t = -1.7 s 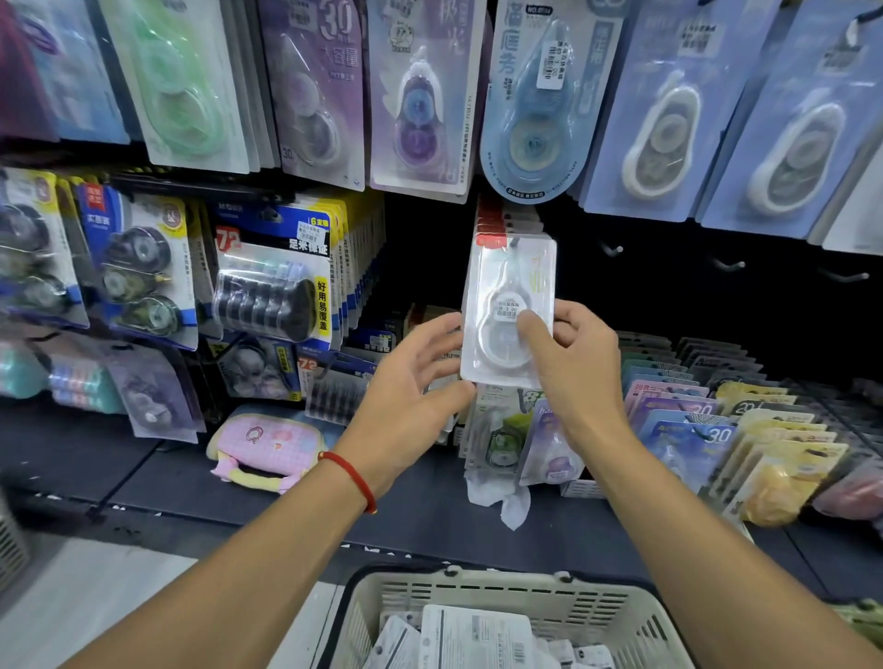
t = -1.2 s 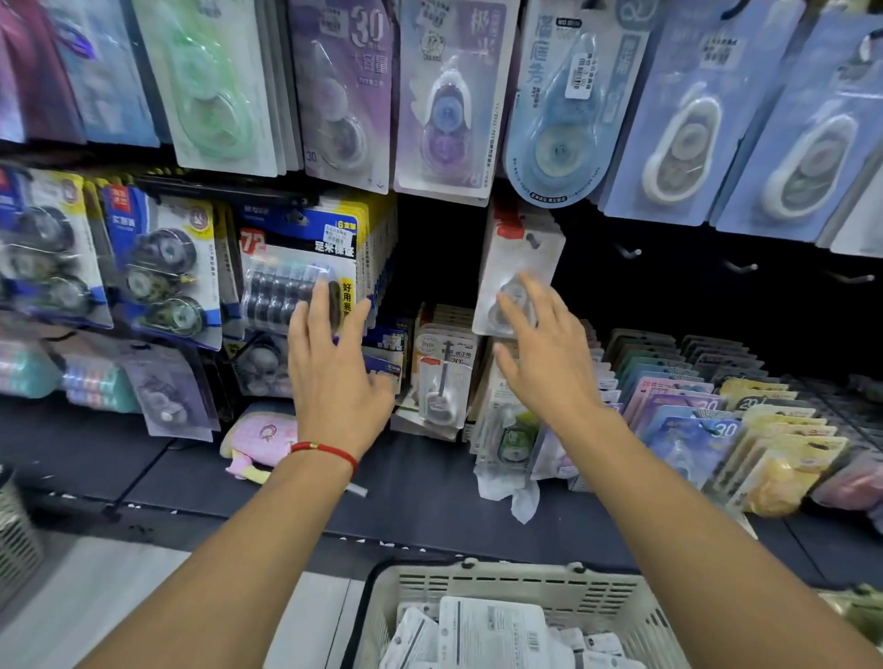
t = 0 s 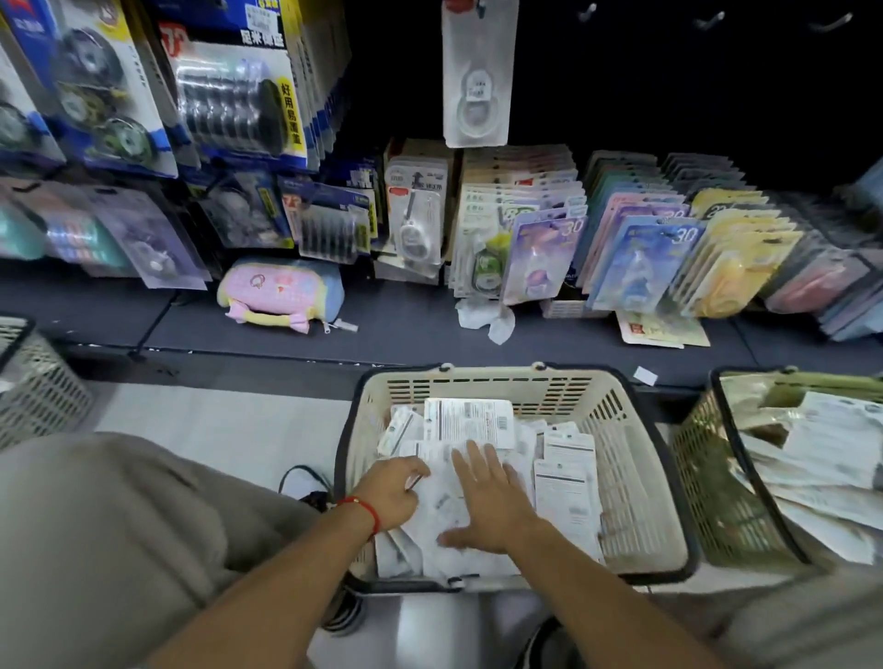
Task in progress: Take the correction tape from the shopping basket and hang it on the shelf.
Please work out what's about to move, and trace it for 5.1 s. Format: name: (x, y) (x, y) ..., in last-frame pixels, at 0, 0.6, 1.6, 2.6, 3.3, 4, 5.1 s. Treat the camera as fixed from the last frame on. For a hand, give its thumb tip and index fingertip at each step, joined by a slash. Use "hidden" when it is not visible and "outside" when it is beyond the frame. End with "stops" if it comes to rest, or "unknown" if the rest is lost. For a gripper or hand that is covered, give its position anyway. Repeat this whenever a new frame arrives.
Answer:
white correction tape pack with red label: hidden hidden hidden (459, 532) (462, 502) (491, 391) (488, 87)
white correction tape pack with red label: hidden hidden (426, 428) (470, 425) (415, 423) (451, 399) (379, 110)
white correction tape pack with red label: hidden hidden hidden (426, 419) (390, 410) (426, 377) (327, 83)
white correction tape pack with red label: hidden hidden hidden (403, 421) (370, 409) (405, 380) (283, 88)
left hand: (400, 492)/(423, 474) (378, 472)/(401, 459) (461, 419)/(445, 415) (452, 435)/(433, 413) (424, 442)/(386, 401) (469, 420)/(441, 369) (382, 138)/(321, 80)
right hand: (439, 537)/(458, 449) (429, 532)/(459, 452) (448, 432)/(431, 435) (492, 415)/(487, 418) (470, 463)/(472, 445) (477, 359)/(494, 349) (495, 80)/(506, 74)

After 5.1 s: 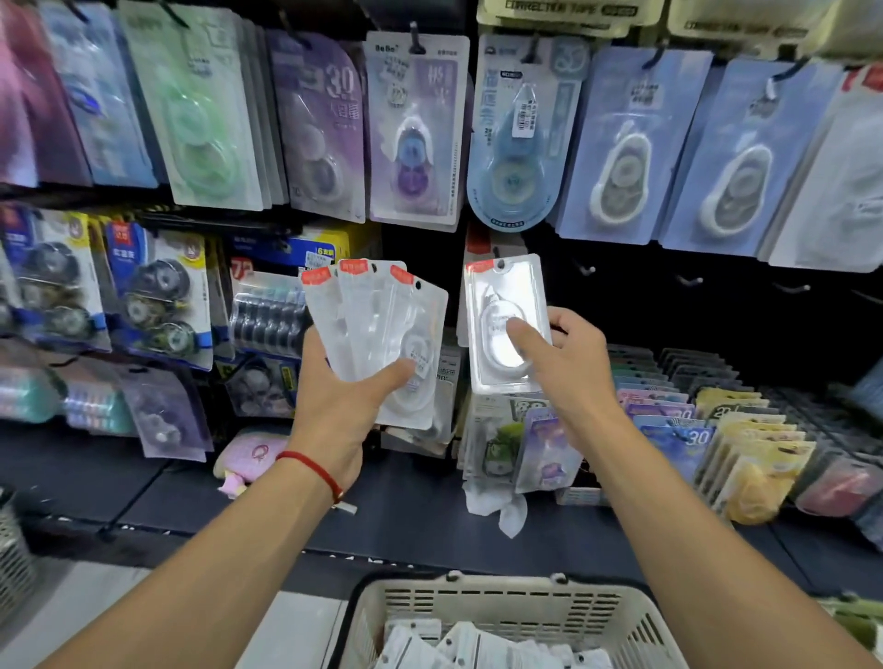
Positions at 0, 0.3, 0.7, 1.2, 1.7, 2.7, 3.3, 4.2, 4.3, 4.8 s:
white correction tape pack with red label: (506, 324) (490, 300) hidden hidden hidden hidden hidden hidden hidden hidden
white correction tape pack with red label: (411, 348) (420, 350) (484, 336) (501, 325) (510, 266) hidden hidden hidden hidden hidden
white correction tape pack with red label: (367, 320) (371, 323) (407, 339) (402, 337) (479, 339) (494, 306) hidden hidden hidden hidden
white correction tape pack with red label: (328, 324) (334, 330) (357, 336) (348, 327) (404, 351) (416, 359) (498, 323) stops
left hand: (411, 365)/(362, 317) (421, 366)/(372, 321) (432, 364)/(395, 322) (418, 363)/(372, 315) (443, 368)/(412, 336) (429, 379)/(404, 345) (485, 377)/(473, 321) (483, 374)/(463, 330) (483, 378)/(469, 328) (475, 380)/(460, 328)
right hand: (513, 320)/(522, 312) (495, 334)/(514, 321) (487, 349)/(496, 338) (502, 333)/(519, 319) (484, 348)/(491, 346) (488, 364)/(479, 327) (514, 319)/(521, 312) (507, 320)/(507, 329) (511, 319)/(510, 325) (502, 327)/(525, 301)

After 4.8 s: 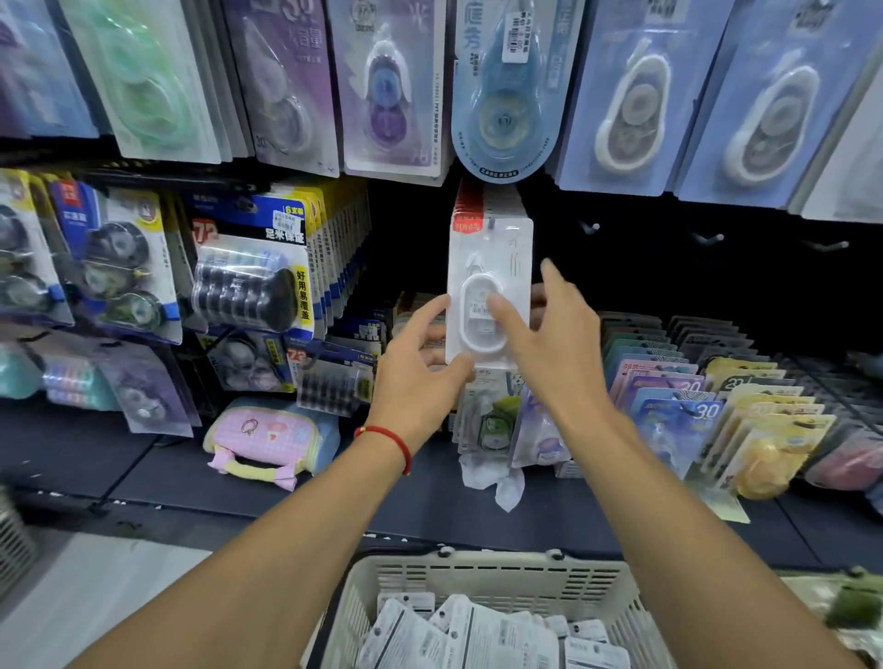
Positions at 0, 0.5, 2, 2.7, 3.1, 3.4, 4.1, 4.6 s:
white correction tape pack with red label: (490, 291) (467, 296) stops
white correction tape pack with red label: hidden hidden hidden (591, 667) outside outside outside outside
left hand: (463, 353)/(448, 296) (448, 414)/(451, 362) outside/(496, 608) outside/(581, 649) outside outside/(522, 661) outside outside/(511, 668)
right hand: (492, 294)/(520, 264) (520, 390)/(507, 349) outside/(673, 649) (633, 616)/(622, 655) outside outside outside/(586, 638) outside

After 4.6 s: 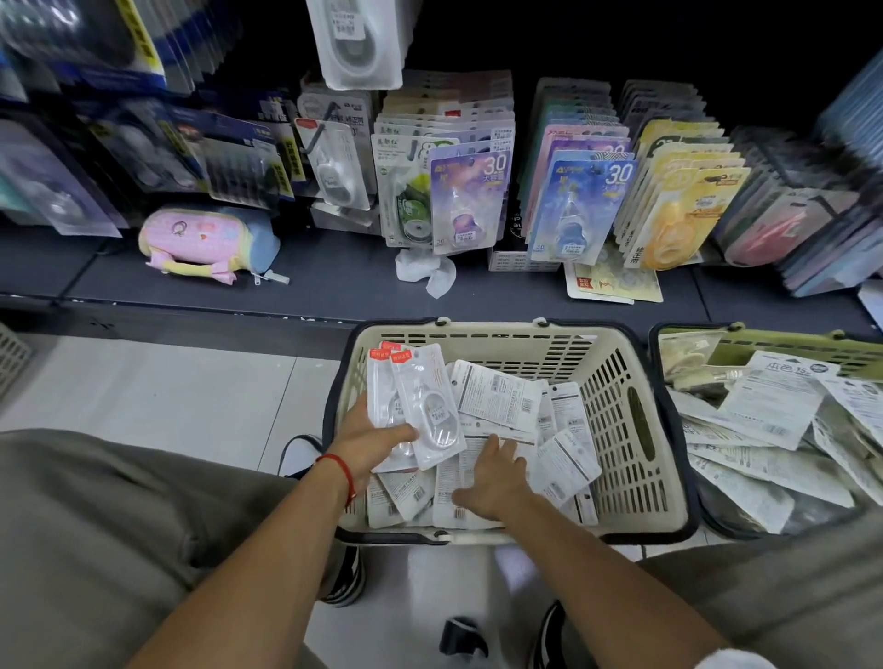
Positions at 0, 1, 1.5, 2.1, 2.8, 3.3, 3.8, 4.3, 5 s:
white correction tape pack with red label: (476, 483) (489, 95) outside outside hidden hidden hidden hidden hidden
white correction tape pack with red label: (429, 404) (418, 113) (330, 51) (345, 32) outside outside hidden hidden hidden
white correction tape pack with red label: (386, 408) (376, 114) (258, 31) (270, 23) (309, 39) (346, 55) outside outside hidden
white correction tape pack with red label: hidden outside outside outside outside outside (317, 26) (338, 24) outside
left hand: (420, 437)/(411, 395) (446, 142)/(445, 92) (357, 67)/(299, 12) (377, 57)/(314, 3) (333, 31)/outside (354, 27)/(316, 9) (345, 70)/(317, 20) (365, 84)/(323, 20) (376, 127)/(361, 25)
right hand: (449, 494)/(494, 438) (472, 91)/(497, 64) outside outside outside (372, 50)/(379, 51) outside (415, 14)/(430, 3) outside

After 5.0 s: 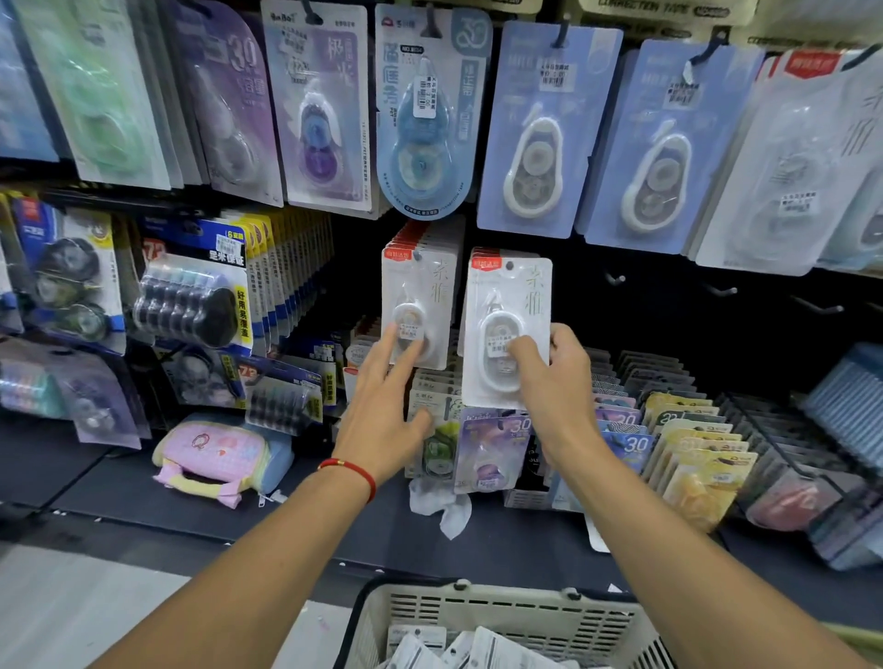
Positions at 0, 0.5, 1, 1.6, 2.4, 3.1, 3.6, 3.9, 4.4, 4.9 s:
white correction tape pack with red label: (505, 331) (502, 308) (504, 278) (490, 301) stops
left hand: (426, 406)/(425, 334) (420, 413)/(424, 337) (412, 421)/(422, 347) outside outside outside outside outside outside outside/(407, 667)
right hand: (512, 341)/(514, 334) (488, 365)/(493, 323) (494, 346)/(484, 288) outside/(517, 652) outside outside outside outside outside outside

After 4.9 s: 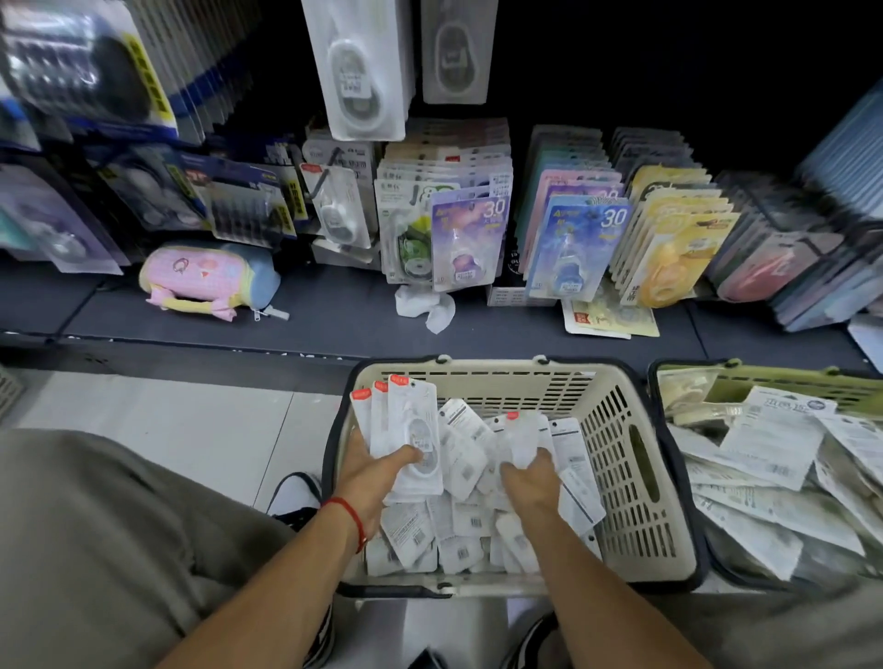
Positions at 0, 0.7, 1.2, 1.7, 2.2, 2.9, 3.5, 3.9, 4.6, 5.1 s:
white correction tape pack with red label: (523, 444) (452, 161) (460, 41) (444, 1) hidden hidden hidden hidden hidden hidden
white correction tape pack with red label: (415, 436) (383, 161) (333, 79) (359, 90) (460, 52) (446, 16) hidden hidden hidden hidden
white correction tape pack with red label: (381, 421) (357, 160) (275, 67) (298, 79) (345, 107) (371, 110) (462, 57) (458, 57) hidden hidden
white correction tape pack with red label: (363, 421) (328, 150) (238, 52) (266, 75) (269, 76) (292, 76) (330, 112) (327, 97) (446, 59) (454, 58)
left hand: (423, 455)/(397, 415) (415, 219)/(379, 153) (352, 120)/(294, 67) (376, 135)/(323, 78) (360, 113)/(319, 69) (386, 123)/(333, 73) (355, 146)/(324, 68) (358, 134)/(306, 77) (415, 155)/(387, 77) (416, 160)/(399, 73)
right hand: (503, 464)/(519, 455) (471, 174)/(468, 162) (476, 44)/(481, 28) (425, 86)/(438, 91) (464, 73)/(483, 61) (406, 123)/(415, 138) (472, 58)/(485, 58) (469, 52)/(493, 63) (460, 71)/(479, 65) (476, 45)/(487, 45)

